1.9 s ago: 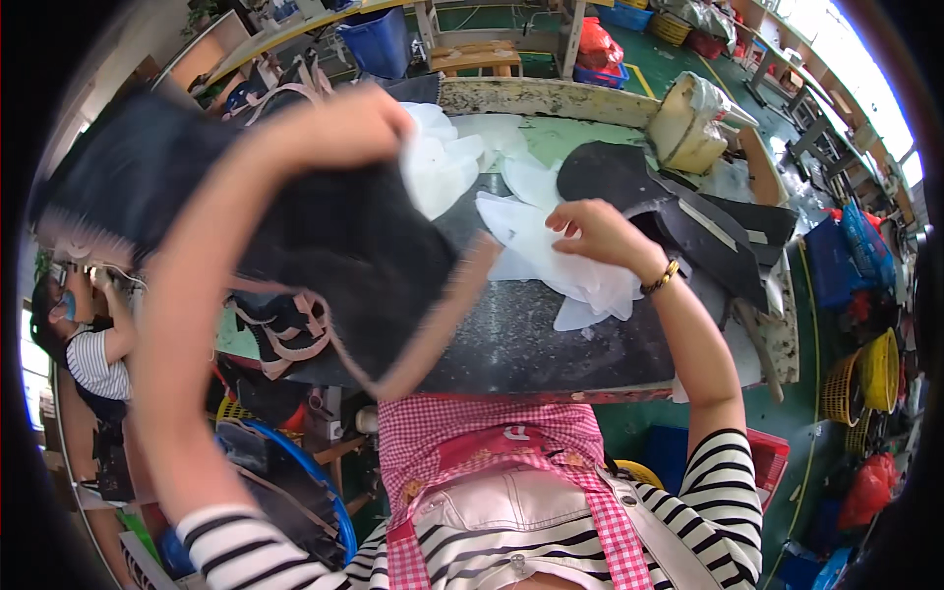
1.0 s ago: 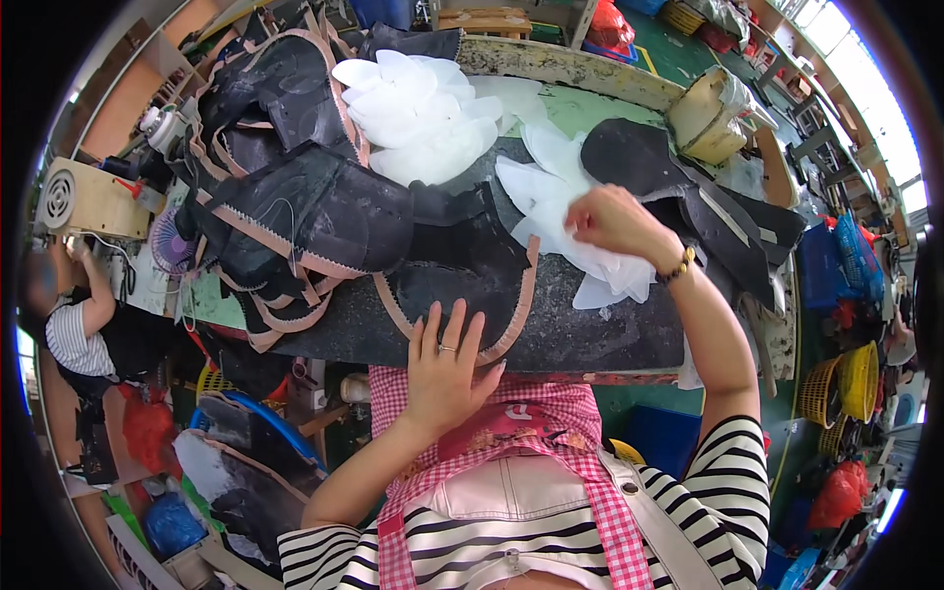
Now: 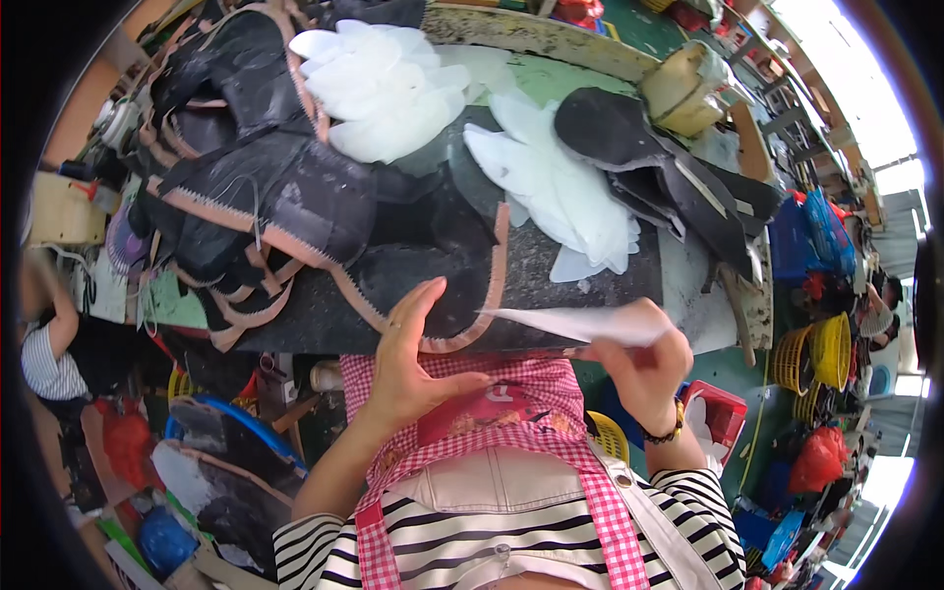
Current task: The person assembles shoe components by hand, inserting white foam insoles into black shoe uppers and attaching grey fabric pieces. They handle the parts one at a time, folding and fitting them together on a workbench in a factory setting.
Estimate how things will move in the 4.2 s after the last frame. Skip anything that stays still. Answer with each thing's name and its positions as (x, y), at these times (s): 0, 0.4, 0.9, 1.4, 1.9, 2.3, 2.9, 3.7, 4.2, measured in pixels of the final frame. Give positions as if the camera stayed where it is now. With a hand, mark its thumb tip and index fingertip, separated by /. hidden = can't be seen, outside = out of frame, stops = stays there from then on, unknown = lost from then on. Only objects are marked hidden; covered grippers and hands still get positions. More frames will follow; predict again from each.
black shoe upper with tan trim: (361, 236) (341, 220) (369, 225) (357, 244) (462, 280) (471, 272) (471, 272) (471, 272) (508, 249)
white crescent foam insert: (575, 323) (471, 275) (454, 302) (608, 235) stops
white notched foam insert: hidden hidden hidden hidden hidden hidden (405, 105) (417, 68) (416, 286)
left hand: (481, 380)/(447, 286) (379, 297)/(373, 290) (404, 293)/(384, 277) (272, 236)/(290, 201) (437, 343)/(445, 309) (379, 153)/(361, 104) (386, 156)/(362, 99) (372, 151)/(349, 97) (375, 286)/(373, 309)
right hand: (590, 346)/(593, 323) (490, 281)/(477, 274) (489, 302)/(502, 293) (479, 232)/(480, 205) (453, 158)/(435, 124) (426, 79)/(436, 74) (413, 80)/(427, 82) (514, 49)/(520, 55) (460, 318)/(448, 285)

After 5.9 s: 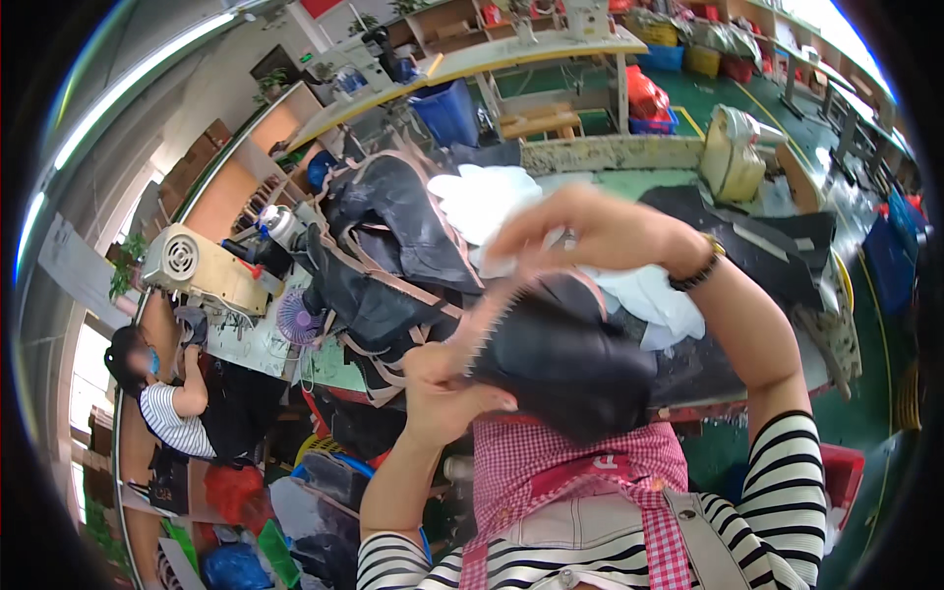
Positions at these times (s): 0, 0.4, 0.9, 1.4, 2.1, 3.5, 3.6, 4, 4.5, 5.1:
black shoe upper with tan trim: (553, 354) (578, 355) (551, 357) (493, 498) (582, 425) (580, 466) (576, 469) (584, 483) (602, 460) (610, 434)
black and grey furry lining: (730, 236) (730, 236) (771, 241) (575, 371) (626, 364) (595, 427) (587, 437) (580, 443) (575, 428) (593, 411)
left hand: (520, 402)/(509, 371) (566, 438)/(557, 425) (610, 427)/(585, 414) (551, 509)/(545, 492) (612, 362)/(590, 371) (568, 451)/(554, 432) (568, 457)/(558, 439) (577, 455)/(570, 437) (560, 446)/(554, 431) (547, 417)/(549, 390)
right hand: (541, 265)/(540, 255) (617, 391)/(612, 376) (729, 217)/(727, 204) (599, 409)/(568, 422) (665, 363)/(683, 373) (657, 429)/(639, 416) (650, 439)/(646, 427) (637, 451)/(638, 444) (607, 449)/(610, 422) (632, 431)/(642, 400)

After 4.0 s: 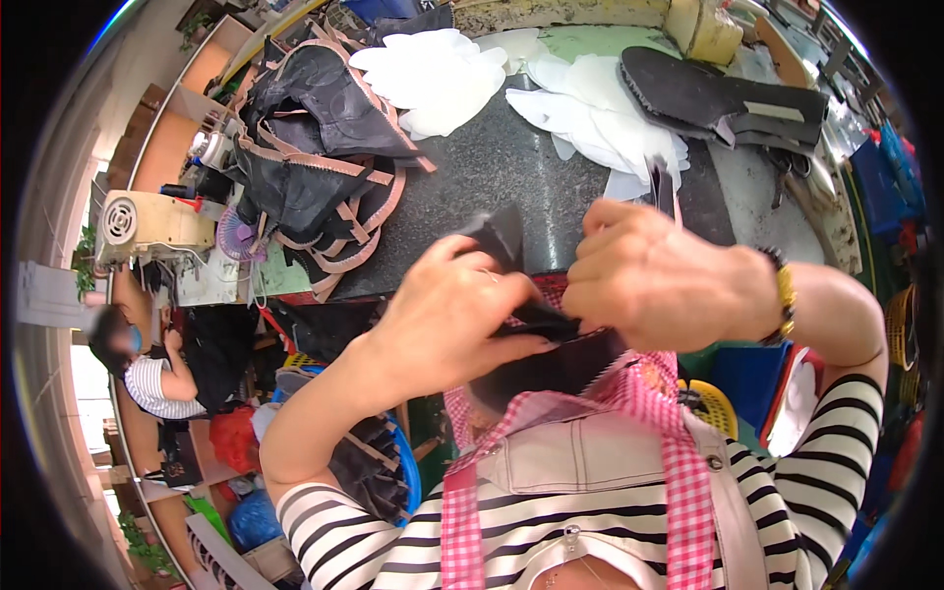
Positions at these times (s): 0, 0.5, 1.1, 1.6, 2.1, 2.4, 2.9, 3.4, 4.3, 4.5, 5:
black shoe upper with tan trim: (546, 361) (566, 331) (555, 303) (558, 311) (555, 318) (548, 344) (530, 245) (499, 230) (520, 234) (510, 248) (497, 255)
black and grey furry lining: (531, 310) (547, 288) (413, 318) (409, 310) (389, 325) (324, 364) (377, 180) (507, 159) (458, 175) (440, 192) (440, 210)
left hand: (530, 326)/(517, 303) (502, 313)/(490, 294) (458, 266)/(461, 231) (478, 262)/(458, 248) (477, 273)/(452, 259) (476, 295)/(448, 260) (426, 189)/(411, 166) (555, 285)/(563, 259) (448, 278)/(447, 256) (439, 305)/(438, 290) (440, 305)/(421, 249)
right hand: (606, 317)/(605, 307) (563, 313)/(562, 277) (590, 284)/(598, 239) (584, 294)/(601, 242) (581, 304)/(600, 249) (524, 326)/(586, 287) (572, 202)/(630, 148) (597, 243)/(558, 222) (577, 222)/(531, 197) (570, 214)/(517, 205) (571, 240)/(524, 242)

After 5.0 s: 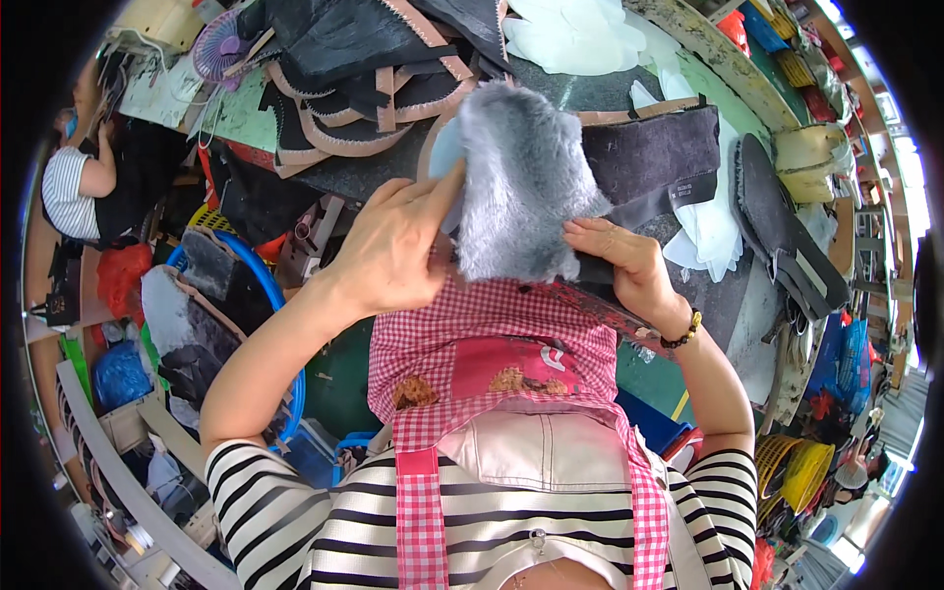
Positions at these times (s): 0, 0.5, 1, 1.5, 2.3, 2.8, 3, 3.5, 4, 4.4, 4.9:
black shoe upper with tan trim: (538, 236) (556, 236) (534, 221) (549, 165) (546, 179) (556, 216) (564, 218) (548, 225) (588, 218) (562, 248) (580, 242)
black and grey furry lining: (568, 177) (558, 185) (543, 185) (571, 215) (571, 214) (583, 254) (590, 259) (535, 262) (532, 286) (532, 286) (549, 280)
left hand: (441, 253)/(458, 177) (469, 206)/(447, 209) (468, 269)/(466, 227) (463, 264)/(474, 245) (471, 179)/(439, 150) (448, 254)/(458, 237) (440, 260)/(457, 247) (455, 228)/(443, 219) (525, 225)/(503, 219) (546, 246)/(514, 229) (606, 227)/(583, 209)
right hand: (611, 264)/(571, 239) (611, 262)/(572, 245) (588, 231)/(553, 193) (524, 202)/(535, 176) (528, 171)/(529, 156) (555, 208)/(575, 171) (539, 195)/(524, 164) (560, 220)/(565, 179) (597, 254)/(603, 226) (595, 235)/(611, 226) (634, 236)/(649, 222)

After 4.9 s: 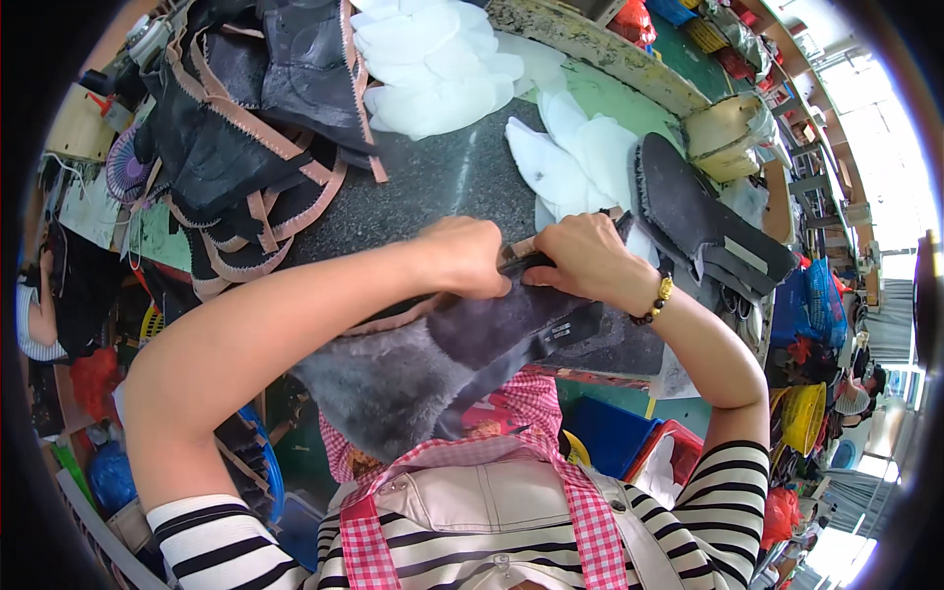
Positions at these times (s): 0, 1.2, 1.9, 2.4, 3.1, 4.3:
black shoe upper with tan trim: (479, 302) (516, 242) (478, 254) (632, 383) (814, 368) (509, 516)
black and grey furry lining: (457, 347) (533, 257) (507, 242) (564, 445) (895, 314) (553, 435)
left hand: (499, 284)/(476, 269) (481, 187)/(472, 194) (415, 274)/(460, 233) (534, 402)/(530, 378) (474, 256)/(325, 42) (445, 503)/(462, 412)
right hand: (534, 281)/(549, 261) (678, 191)/(694, 158) (531, 385)/(534, 332) (719, 311)/(698, 296) (745, 330)/(724, 256) (539, 581)/(620, 517)

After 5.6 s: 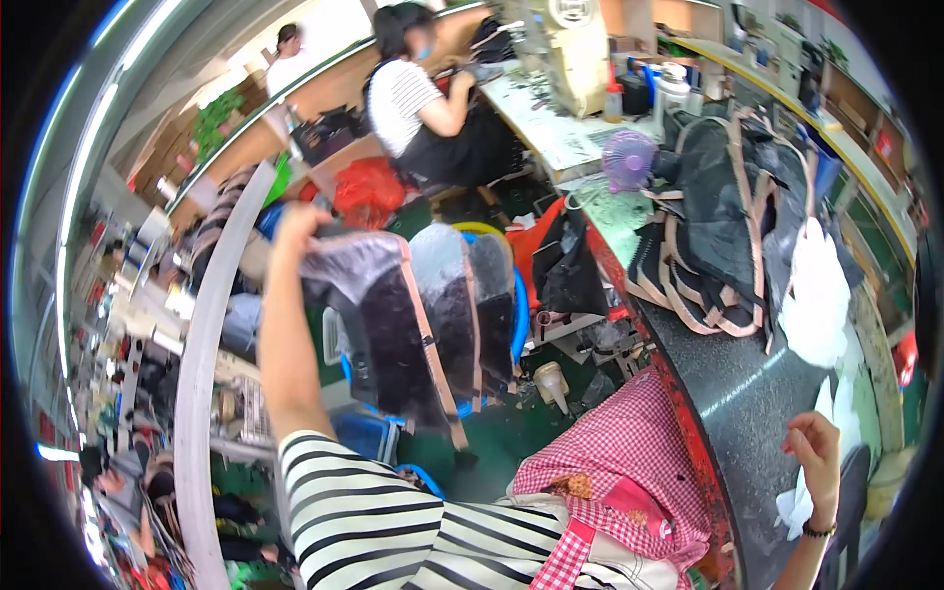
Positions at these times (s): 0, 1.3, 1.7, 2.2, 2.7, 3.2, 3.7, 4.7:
black shoe upper with tan trim: (391, 332) (760, 388) stops
black and grey furry lining: (376, 310) (475, 310) stops
black shoe upper with tan trim and yellow mark: (715, 221) (684, 96) (787, 363) (777, 374) (758, 372) (768, 393) (765, 419) (765, 419)
white crescent foam insert: hidden hidden (833, 453) (878, 412) (790, 438) (822, 468) (858, 459) (858, 459)
left hand: (327, 218)/(327, 215) (679, 46)/(678, 41) (734, 358)/(755, 362) (759, 414)/(758, 426) (725, 415)/(714, 408) (731, 399)/(753, 402) (764, 307)/(774, 296) (772, 305)/(779, 300)
right hand: (790, 432)/(787, 427) (818, 474)/(825, 464) (821, 456)/(823, 455) (872, 431)/(884, 417) (754, 464)/(783, 438) (806, 439)/(819, 421) (780, 342)/(785, 319) (774, 338)/(795, 329)

